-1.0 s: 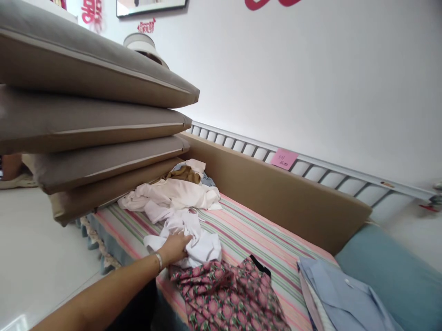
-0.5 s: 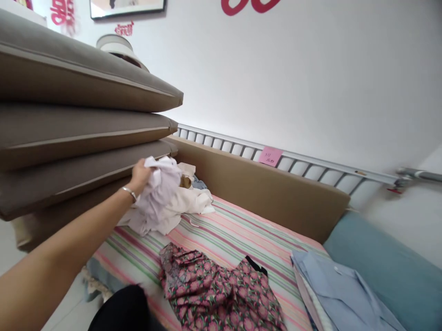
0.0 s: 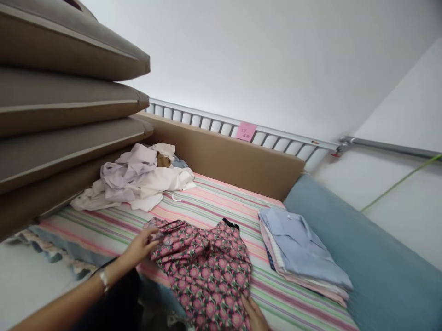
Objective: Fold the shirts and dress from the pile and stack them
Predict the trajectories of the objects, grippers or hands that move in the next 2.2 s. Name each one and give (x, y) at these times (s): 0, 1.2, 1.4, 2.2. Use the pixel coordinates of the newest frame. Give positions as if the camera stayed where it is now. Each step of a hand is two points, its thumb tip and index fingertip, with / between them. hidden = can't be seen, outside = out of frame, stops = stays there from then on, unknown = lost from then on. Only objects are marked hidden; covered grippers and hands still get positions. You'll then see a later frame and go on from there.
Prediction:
pink floral dress with black trim: (207, 271) (165, 258) (162, 257) (146, 254)
left hand: (159, 238)/(159, 229) (105, 203)/(107, 196) unknown
right hand: (243, 293)/(242, 292) (223, 311)/(218, 304) (215, 314)/(211, 310) unknown

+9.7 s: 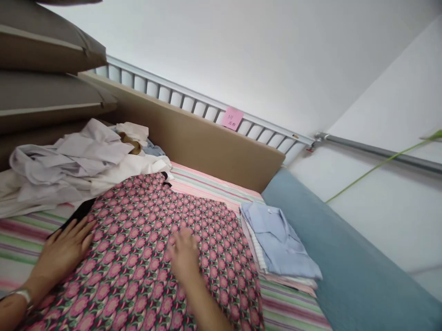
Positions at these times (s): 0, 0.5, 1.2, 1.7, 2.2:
pink floral dress with black trim: (153, 257) (152, 256) (155, 252) (162, 249) (166, 248)
right hand: (174, 247)/(177, 233) (225, 225)/(230, 219) (222, 211)/(225, 206) (205, 228)/(202, 221) (203, 247)/(199, 241)

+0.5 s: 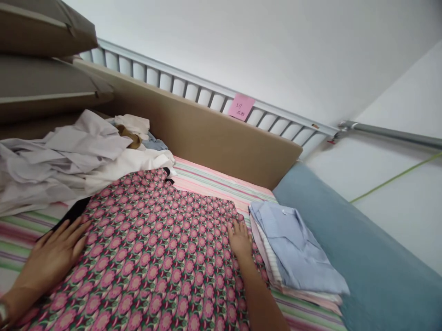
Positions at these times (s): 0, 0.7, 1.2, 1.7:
pink floral dress with black trim: (153, 257) (155, 255) (163, 253) (167, 251)
right hand: (233, 227)/(238, 220) (229, 210)/(232, 205) (210, 229)/(207, 222) (207, 251)/(203, 243)

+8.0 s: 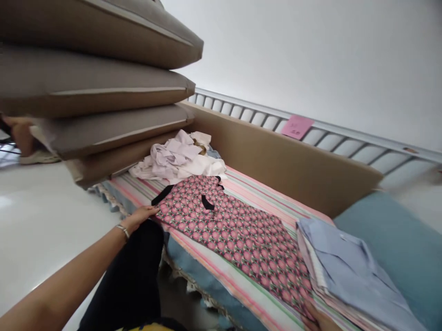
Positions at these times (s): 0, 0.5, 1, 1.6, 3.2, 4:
pink floral dress with black trim: (233, 234) (234, 233) (232, 230) (231, 231) (222, 228) (215, 216)
left hand: (163, 209)/(158, 214) (160, 212)/(153, 216) (179, 215)/(182, 208) (188, 220)/(190, 208) (209, 221)/(209, 209) (210, 224)/(210, 212)

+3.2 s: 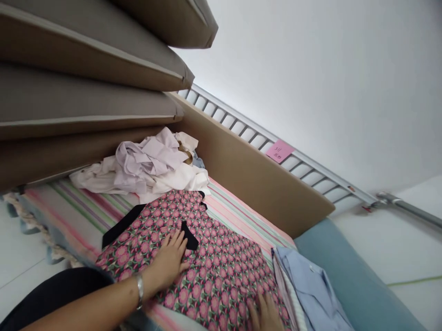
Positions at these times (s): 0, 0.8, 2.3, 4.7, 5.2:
pink floral dress with black trim: (204, 267) (196, 249) (190, 269) (197, 268) (201, 271)
left hand: (189, 261)/(190, 240) (190, 267)/(191, 243) (191, 216)/(193, 215) (162, 200)/(161, 206) (168, 199)/(171, 194)
right hand: (245, 293)/(245, 282) (204, 203)/(209, 199) (260, 280)/(251, 262) (253, 274)/(249, 265) (248, 264)/(248, 260)

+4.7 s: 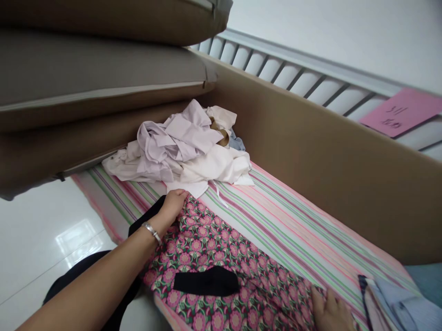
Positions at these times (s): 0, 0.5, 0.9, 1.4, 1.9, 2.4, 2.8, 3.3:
pink floral dress with black trim: (235, 280) (241, 291) (248, 306) (236, 296) (235, 295) (232, 283) (227, 286) (216, 274)
left hand: (190, 192)/(188, 200) (195, 194)/(199, 187) unknown
right hand: (323, 308)/(314, 291) (316, 295)/(315, 287) (211, 286)/(219, 259) (190, 286)/(182, 263) (208, 279)/(205, 272) (210, 249)/(220, 234) (224, 258)/(229, 241) outside

